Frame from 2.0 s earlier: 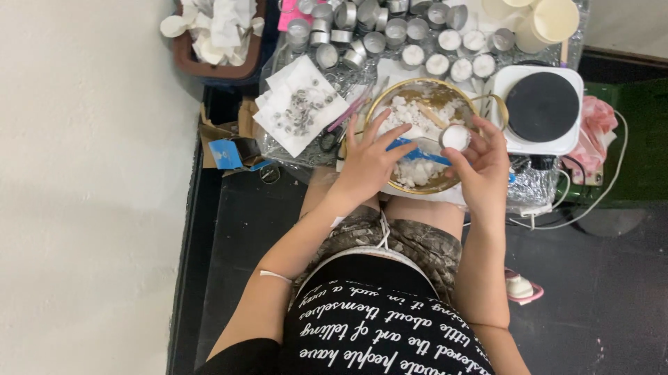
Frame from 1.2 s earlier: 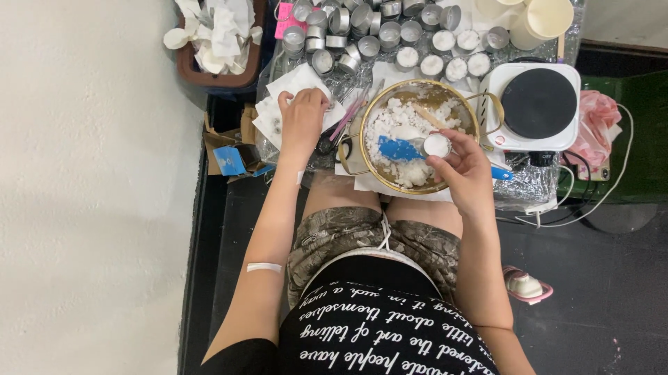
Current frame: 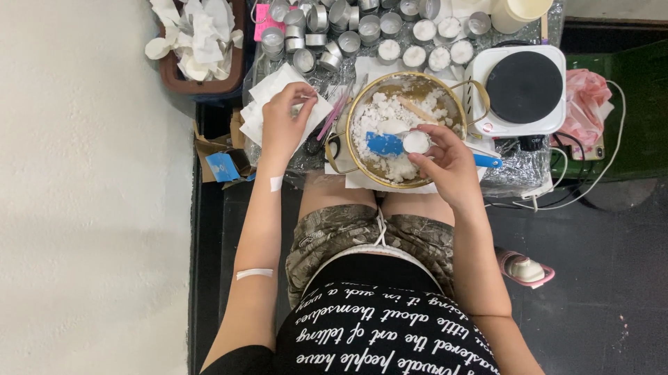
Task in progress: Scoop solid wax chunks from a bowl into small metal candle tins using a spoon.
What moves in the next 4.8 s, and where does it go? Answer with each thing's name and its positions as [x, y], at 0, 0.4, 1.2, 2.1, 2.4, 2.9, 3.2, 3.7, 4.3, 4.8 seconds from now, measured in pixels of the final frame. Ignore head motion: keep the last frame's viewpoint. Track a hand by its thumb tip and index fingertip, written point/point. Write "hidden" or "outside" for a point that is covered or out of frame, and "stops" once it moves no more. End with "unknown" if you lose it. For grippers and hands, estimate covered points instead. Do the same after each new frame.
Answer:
small metal candle tin: [415, 143] [409, 142] [409, 150] [410, 152] [408, 153] [412, 151] [408, 152] [406, 149] [413, 138] [368, 124]
white plastic spoon: [470, 147] [470, 147] [470, 147] [470, 147] [470, 147] [470, 147] [470, 147] [470, 147] [470, 147] [434, 133]
small metal wick tab: [314, 97] [323, 101] hidden hidden hidden [412, 150] [410, 149] [406, 147] [412, 138] hidden
left hand: [316, 101]/[311, 92] [319, 106]/[319, 100] [402, 151]/[402, 145] [405, 150]/[404, 151] [401, 147]/[401, 149] [408, 152]/[405, 149] [404, 146]/[402, 142] [397, 151]/[396, 144] [408, 164]/[409, 115] [384, 140]/[369, 103]
right hand: [412, 157]/[419, 129] [404, 157]/[412, 129] [402, 168]/[415, 129] [400, 166]/[425, 134] [401, 167]/[427, 137] [402, 166]/[428, 137] [400, 167]/[426, 145] [400, 165]/[422, 142] [410, 156]/[430, 144] [429, 139]/[433, 123]

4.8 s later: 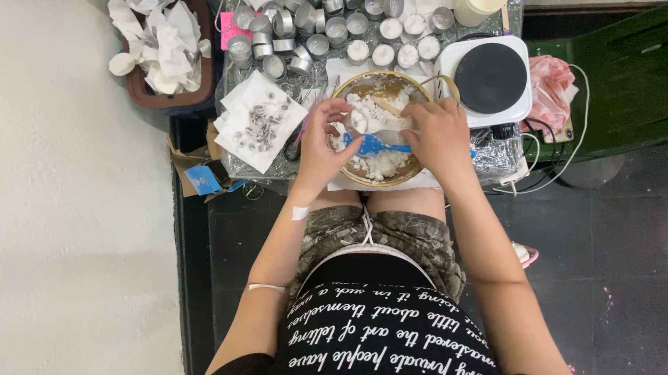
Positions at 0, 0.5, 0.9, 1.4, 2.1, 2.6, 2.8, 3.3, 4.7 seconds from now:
small metal candle tin: [342, 122] [330, 120] [334, 121] [337, 118] [391, 115] [391, 119] [390, 121] [393, 122] [382, 120]
white plastic spoon: [409, 125] [407, 104] [369, 127] [397, 119] [420, 116] [419, 118] [417, 120] [420, 121] [406, 122]
left hand: [360, 137]/[341, 102] [330, 129]/[328, 101] [331, 127]/[329, 107] [340, 133]/[329, 107] [377, 126]/[386, 105] [380, 127]/[388, 111] [379, 129]/[387, 114] [382, 134]/[386, 111] [394, 137]/[366, 119]
right hand: [404, 132]/[406, 115] [422, 111]/[418, 106] [377, 132]/[373, 126] [404, 129]/[399, 115] [431, 128]/[428, 112] [429, 134]/[422, 120] [428, 132]/[425, 126] [430, 132]/[425, 116] [418, 142]/[411, 125]

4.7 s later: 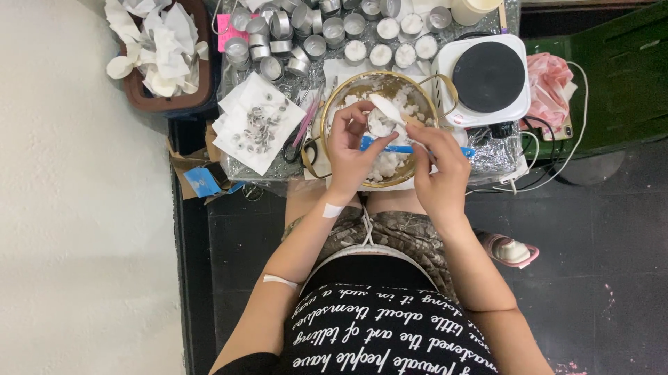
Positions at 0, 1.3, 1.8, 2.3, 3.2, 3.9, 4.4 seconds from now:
small metal candle tin: [381, 123] [381, 121] [369, 130] [375, 133] [376, 128] [372, 124] [375, 130]
white plastic spoon: [405, 124] [425, 136] [440, 122] [424, 132] [425, 141] [439, 135] [423, 150]
left hand: [393, 139]/[365, 122] [385, 136]/[368, 115] [351, 128]/[377, 111] [353, 127]/[381, 134] [372, 142]/[373, 109] [361, 133]/[365, 106] [372, 151]/[360, 111]
right hand: [417, 144]/[409, 127] [444, 149]/[432, 134] [462, 131]/[450, 119] [453, 147]/[430, 130] [450, 158]/[432, 138] [454, 151]/[445, 130] [435, 161]/[426, 141]

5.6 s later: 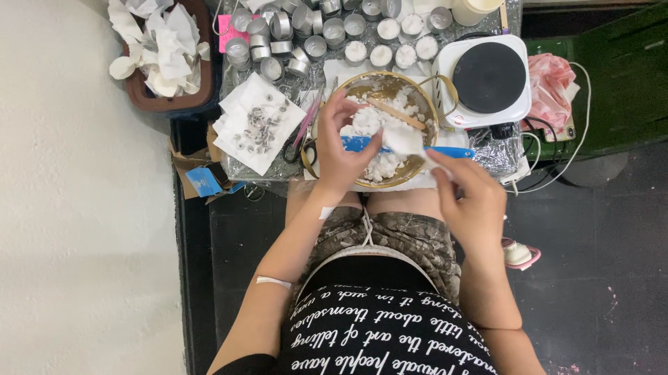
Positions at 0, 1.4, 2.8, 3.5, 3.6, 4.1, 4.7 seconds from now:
small metal candle tin: [365, 122] [372, 42] stops
small metal candle tin: [371, 7] outside [318, 127] [381, 134] [386, 131] [381, 127] [333, 130]
white plastic spoon: [424, 155] [430, 157] [387, 133] [424, 129] [420, 134] [437, 138] [430, 136]
left hand: [382, 134]/[344, 95] [371, 41]/outside [332, 136]/[302, 107] [389, 148]/[353, 101] [392, 146]/[357, 98] [380, 145]/[355, 104] [336, 142]/[311, 109]
right hand: [433, 171]/[430, 150] [439, 171]/[435, 152] [399, 144]/[386, 140] [444, 141]/[430, 127] [443, 148]/[429, 132] [460, 154]/[449, 138] [447, 142]/[439, 138]

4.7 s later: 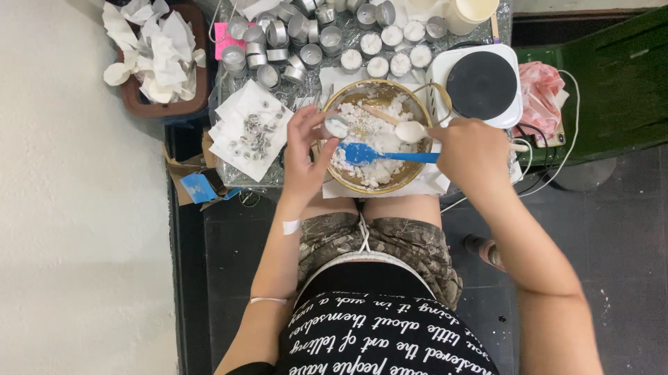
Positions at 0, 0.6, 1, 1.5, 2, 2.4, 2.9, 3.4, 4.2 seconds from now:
small metal candle tin: [336, 126] [323, 122] [334, 122] [388, 115] [384, 116] [384, 123] [382, 130] [385, 136] [383, 137]
white plastic spoon: [429, 134] [362, 135] [390, 124] [421, 122] [447, 118] [423, 135] [434, 133] [418, 142] [417, 150]
left hand: [338, 138]/[313, 106] [326, 134]/[297, 105] [340, 137]/[309, 101] [386, 132]/[377, 111] [378, 132]/[376, 104] [380, 138]/[377, 110] [374, 140]/[378, 115] [364, 128]/[382, 120] [379, 149]/[377, 124]
right hand: [445, 140]/[438, 136] [382, 140]/[362, 134] [410, 134]/[394, 120] [443, 140]/[429, 120] [463, 135]/[455, 112] [449, 153]/[427, 131] [465, 140]/[441, 125] [458, 155]/[420, 137] [444, 162]/[417, 144]

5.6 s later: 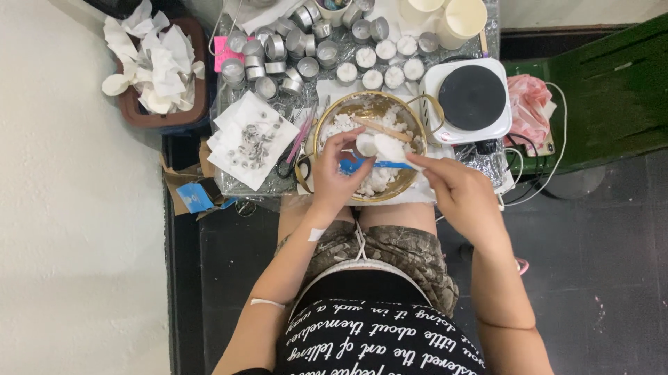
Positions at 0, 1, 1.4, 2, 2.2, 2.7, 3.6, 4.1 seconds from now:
small metal candle tin: [366, 145] [364, 148] [358, 150] [355, 136] [362, 158] [359, 149] [363, 151] [359, 146]
white plastic spoon: [409, 161] [401, 158] [387, 160] [423, 143] [426, 139] [429, 138] [413, 144] [405, 148]
left hand: [373, 158]/[355, 136] [349, 145]/[366, 136] [337, 130]/[362, 135] [358, 135]/[360, 125] [371, 168]/[360, 151] [366, 164]/[353, 139] [366, 169]/[349, 107] [369, 161]/[346, 111]
right hand: [425, 172]/[408, 153] [426, 173]/[403, 153] [417, 175]/[388, 156] [445, 159]/[428, 139] [444, 155]/[432, 135] [444, 152]/[435, 137] [431, 163]/[416, 143] [419, 166]/[410, 146]

